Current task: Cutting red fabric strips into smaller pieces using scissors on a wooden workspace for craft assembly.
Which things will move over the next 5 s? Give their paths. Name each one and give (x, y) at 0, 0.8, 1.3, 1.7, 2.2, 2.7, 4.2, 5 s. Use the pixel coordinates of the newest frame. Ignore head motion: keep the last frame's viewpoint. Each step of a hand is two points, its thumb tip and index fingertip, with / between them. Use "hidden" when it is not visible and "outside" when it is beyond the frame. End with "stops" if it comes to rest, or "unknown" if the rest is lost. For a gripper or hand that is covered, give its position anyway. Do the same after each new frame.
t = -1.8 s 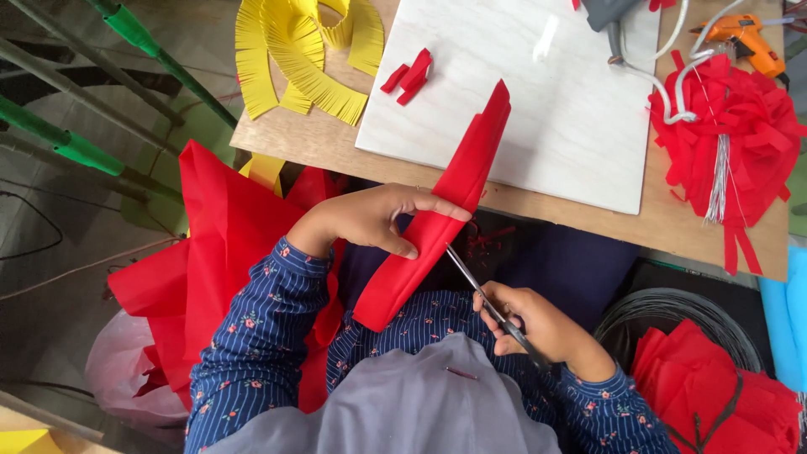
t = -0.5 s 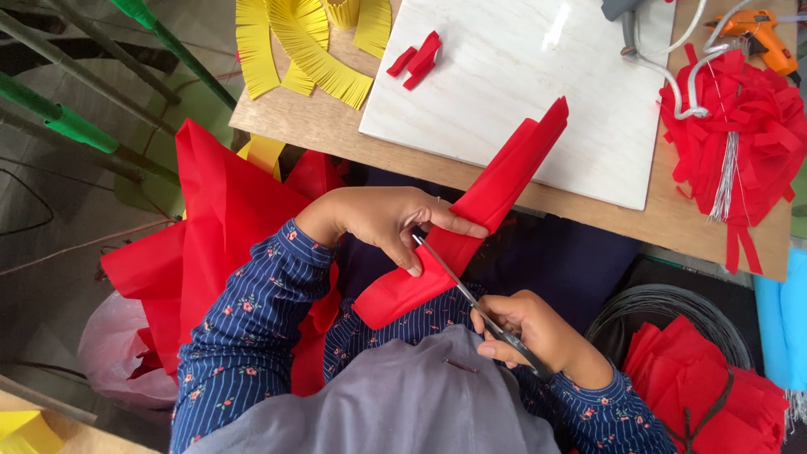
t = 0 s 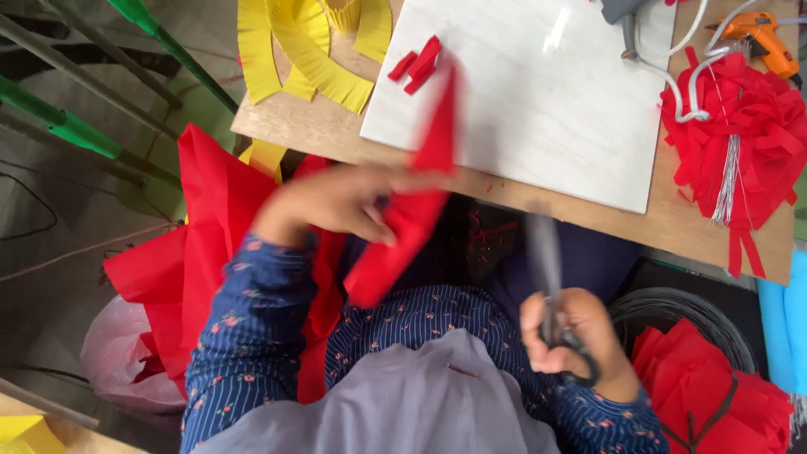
black-handled scissors: (552, 309) (595, 251) (563, 226) (582, 211) (582, 209) (611, 217) (487, 186) (474, 161)
long folded red fabric strip: (414, 202) (389, 4) (479, 230) (502, 254) (494, 234) (478, 231) (419, 98) (426, 113)
left hand: (388, 242)/(440, 178) outside (450, 269)/(481, 265) (439, 296)/(477, 298) (482, 242)/(482, 210) (473, 218)/(470, 212) (414, 79)/(413, 92) (421, 96)/(417, 104)
right hand: (548, 361)/(526, 329) (565, 314)/(558, 269) (500, 250)/(526, 225) (521, 229)/(545, 211) (503, 224)/(545, 214) (518, 222)/(557, 217) (465, 223)/(470, 200) (452, 193)/(470, 176)

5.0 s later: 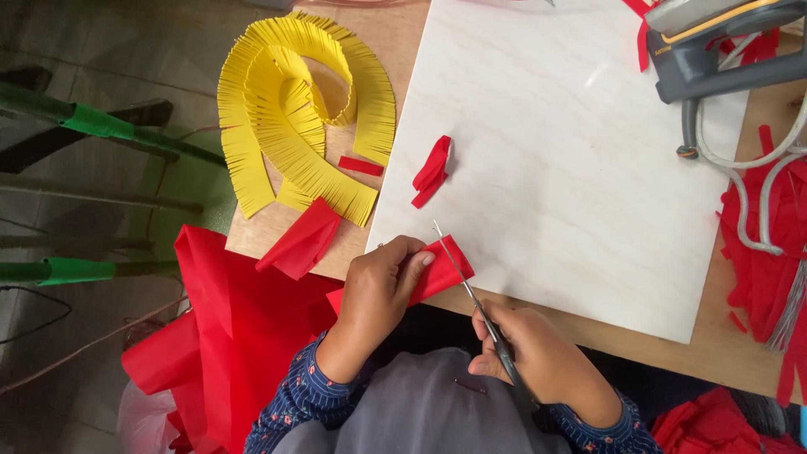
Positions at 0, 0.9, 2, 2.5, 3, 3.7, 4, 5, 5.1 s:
black-handled scissors: (488, 323) (495, 312) (489, 319) (492, 318) (495, 316) (499, 312) (503, 298) (526, 260) (520, 283)
long folded red fabric strip: (432, 272) (434, 257) (434, 262) (436, 261) (440, 260) (437, 256) (436, 258) (422, 263) (406, 251)
left hand: (427, 256)/(422, 255) (430, 236)/(428, 243) (435, 242)/(430, 241) (439, 240)/(433, 240) (443, 237)/(439, 242) (446, 230)/(442, 236) (446, 230)/(441, 235) (419, 250)/(411, 252) (398, 234)/(388, 242)
right hand: (463, 364)/(483, 344) (491, 332)/(502, 335) (465, 359)/(481, 337) (464, 357)/(488, 336) (472, 352)/(503, 343) (477, 338)/(503, 335) (478, 332)/(501, 327) (484, 300)/(500, 286) (506, 346)/(493, 317)

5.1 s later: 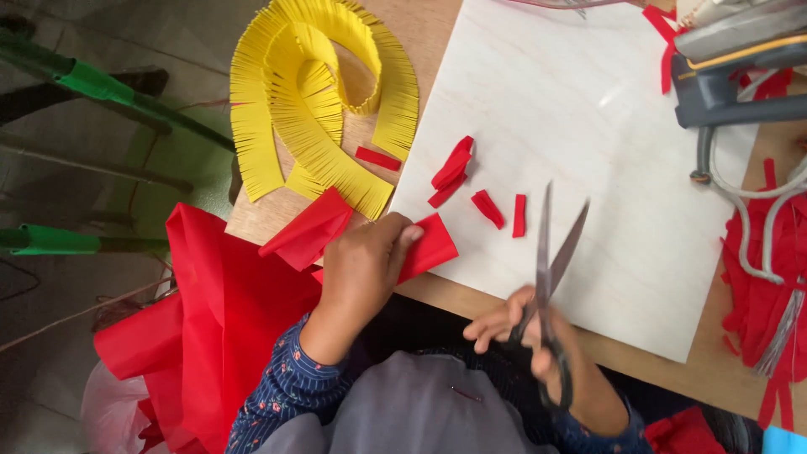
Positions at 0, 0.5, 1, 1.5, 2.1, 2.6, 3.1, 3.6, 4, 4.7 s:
black-handled scissors: (543, 290) (492, 337) (495, 332) (497, 327) (501, 319) (553, 286) (557, 284) (476, 350) stops
long folded red fabric strip: (422, 248) (449, 272) (451, 272) (453, 264) (450, 262) (463, 324) (457, 304) (400, 262) (404, 270) (408, 270)
left hand: (417, 231)/(404, 238) (449, 252)/(431, 258) (453, 253)/(435, 258) (454, 244)/(438, 250) (454, 235)/(437, 244) (481, 305)/(456, 304) (449, 288)/(429, 289) (382, 248)/(376, 252) (389, 257)/(382, 262) (394, 255)/(388, 262)
right hand: (529, 353)/(509, 323) (460, 378)/(481, 353) (465, 363)/(486, 350) (472, 353)/(494, 348) (475, 343)/(496, 342) (488, 317)/(521, 313) (501, 313)/(527, 312) (449, 401)/(470, 371) (446, 403)/(444, 349) (449, 402)/(461, 366)

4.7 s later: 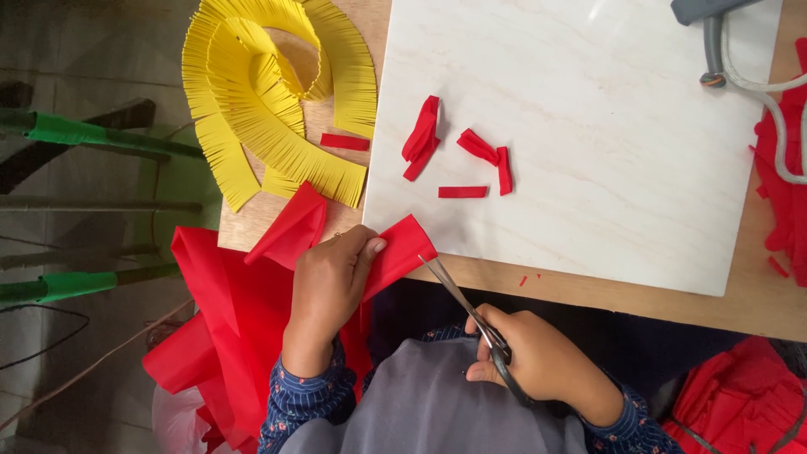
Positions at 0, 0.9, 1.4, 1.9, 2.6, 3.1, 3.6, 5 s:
black-handled scissors: (482, 325) (509, 298) (546, 287) (545, 281) (473, 309) (484, 301) (488, 298) (487, 312)
long folded red fabric strip: (396, 253) (394, 236) (421, 218) (429, 263) (399, 234) (425, 242) stops
left hand: (376, 241)/(375, 249) (377, 216)/(376, 219) (406, 203)/(393, 213) (422, 235)/(416, 240) (377, 224)/(374, 233) (407, 229)/(401, 235) stops
right hand: (464, 378)/(473, 340) (527, 343)/(483, 337) (563, 330)/(510, 324) (552, 329)/(512, 314) (459, 365)/(473, 338) (463, 346)/(478, 326) (464, 338)/(489, 326) (462, 359)/(476, 331)

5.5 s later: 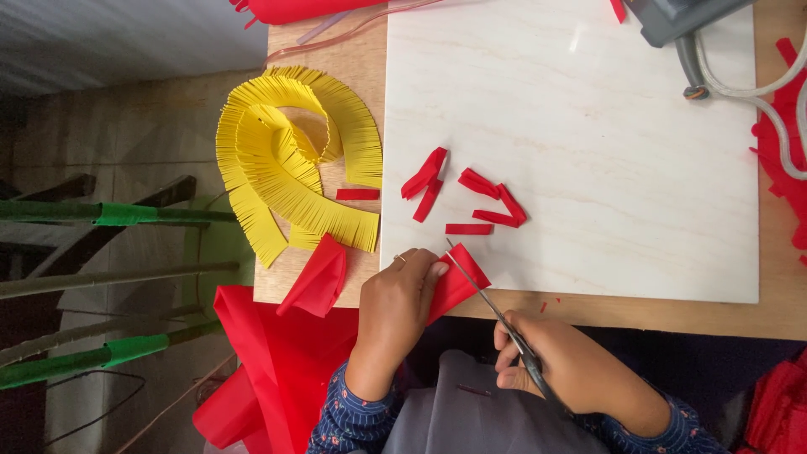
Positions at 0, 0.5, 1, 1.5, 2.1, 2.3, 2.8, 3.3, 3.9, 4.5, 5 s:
black-handled scissors: (511, 330) (511, 327) (524, 331) (506, 339) (503, 333) (503, 333) (510, 332) (515, 330) (553, 282) (510, 336) (504, 335)
long folded red fabric strip: (454, 281) (453, 278) (436, 269) (449, 284) (449, 284) (450, 284) (451, 285) (452, 280) (484, 325) (403, 265) (441, 278)
left hand: (439, 266)/(432, 274) (439, 261)/(433, 267) (423, 250)/(417, 257) (436, 263)/(432, 267) (438, 262)/(434, 265) (440, 261)/(435, 267) (445, 258)/(443, 268) (450, 250)/(444, 259) (487, 305)/(472, 309) (382, 260)/(377, 270) (424, 268)/(414, 277)
right hand: (491, 380)/(505, 356) (511, 353)/(519, 356) (507, 365)/(516, 360) (483, 382)/(498, 358) (480, 371)/(511, 362) (483, 369)/(514, 361) (493, 361)/(519, 360) (507, 343)/(517, 355) (496, 318)/(530, 312) (495, 394)/(493, 347) (480, 377)/(491, 348)

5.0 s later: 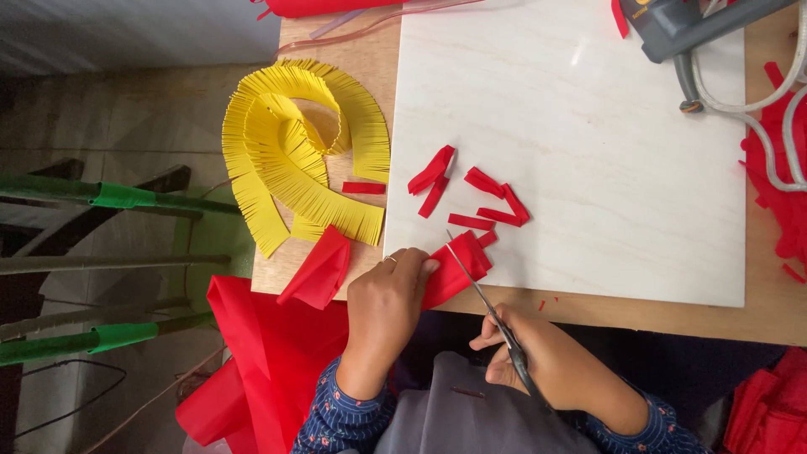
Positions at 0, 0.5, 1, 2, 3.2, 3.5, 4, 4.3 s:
black-handled scissors: (504, 330) (507, 327) (509, 327) (505, 335) (527, 306) (553, 284) (526, 325) (494, 334)
long folded red fabric strip: (446, 271) (450, 275) (451, 271) (446, 272) (457, 291) (484, 321) (415, 260) (418, 266)
left hand: (430, 261)/(419, 270) (435, 264)/(424, 271) (435, 259)/(426, 267) (435, 257)/(422, 266) (451, 270)/(438, 278) (487, 302)/(464, 305) (394, 258)/(386, 267) (397, 260)/(389, 268)
right hand: (480, 370)/(491, 343) (486, 367)/(499, 347) (491, 350)/(512, 350) (482, 375)/(496, 351) (495, 343)/(505, 322) (498, 318)/(528, 311) (491, 357)/(508, 329) (470, 385)/(484, 345)

